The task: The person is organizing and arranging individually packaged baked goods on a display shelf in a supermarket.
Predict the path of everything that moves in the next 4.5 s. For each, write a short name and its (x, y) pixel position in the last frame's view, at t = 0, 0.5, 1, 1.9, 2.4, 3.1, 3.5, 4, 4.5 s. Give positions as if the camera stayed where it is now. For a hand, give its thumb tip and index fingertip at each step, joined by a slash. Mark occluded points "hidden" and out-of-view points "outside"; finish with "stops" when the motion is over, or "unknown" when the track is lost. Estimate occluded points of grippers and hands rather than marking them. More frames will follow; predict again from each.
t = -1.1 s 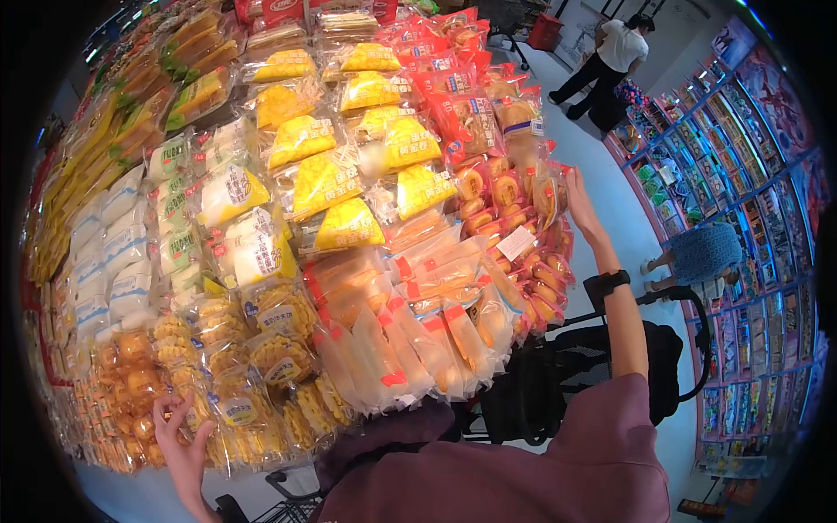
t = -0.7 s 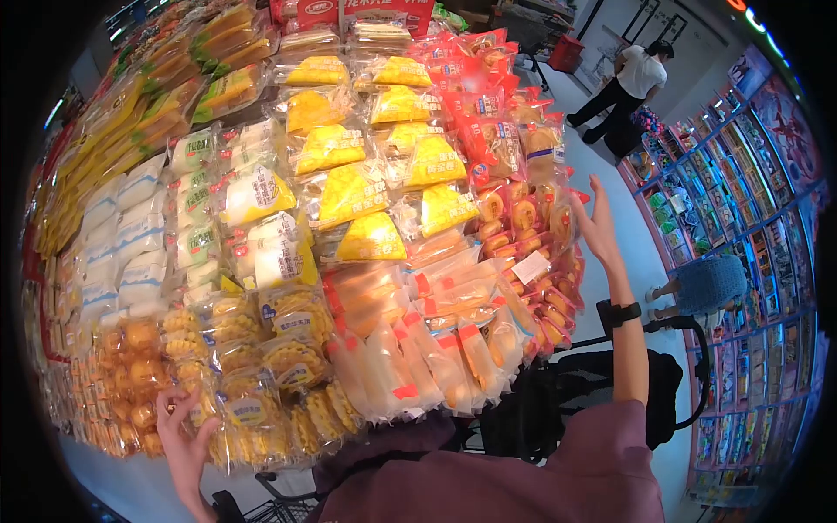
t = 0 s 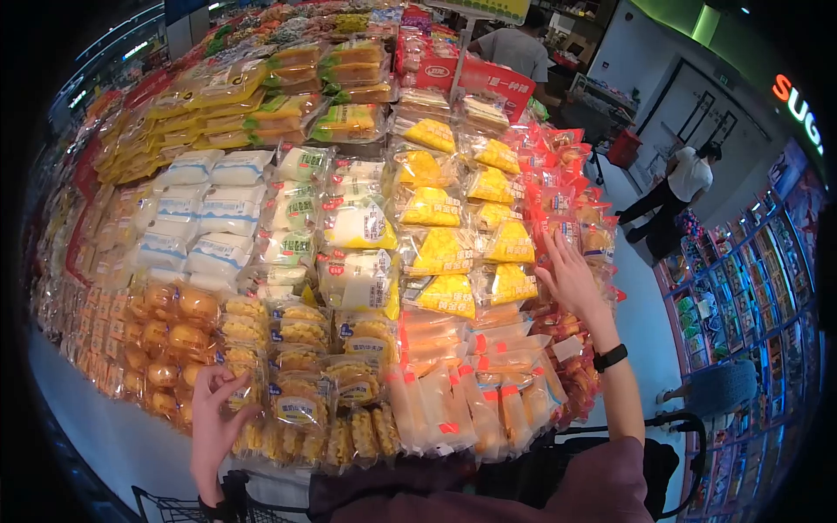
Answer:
left hand: (257, 413)/(244, 378) (255, 415)/(237, 375) (190, 449)/(188, 442) (174, 445)/(171, 438) (173, 439)/(167, 424) (162, 437)/(159, 429) (119, 419)/(118, 413) (136, 476)/(132, 470) (142, 495)/(152, 505)
right hand: (539, 270)/(550, 232) (501, 315)/(518, 263) (293, 422)/(288, 402) (283, 449)/(286, 434) (270, 462)/(270, 453) (263, 459)/(262, 453) (111, 389)/(99, 371) (99, 370)/(97, 361) (97, 348)/(103, 349)

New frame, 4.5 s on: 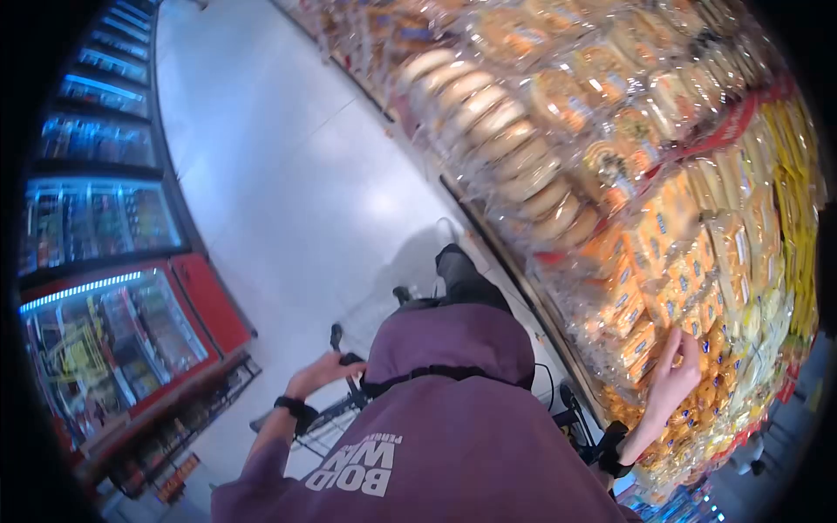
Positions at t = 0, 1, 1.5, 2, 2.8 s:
black wire shopping cart: (333, 418) (333, 418) (333, 418) (375, 383) (403, 317)
left hand: (365, 368)/(358, 373) (330, 136)/(335, 143) (300, 122)/(301, 125) (304, 111)/(311, 109) (301, 72)/(310, 72)
right hand: (675, 330)/(674, 336) (493, 407)/(486, 417) (367, 374)/(355, 387) (382, 324)/(379, 338) (432, 232)/(431, 248)

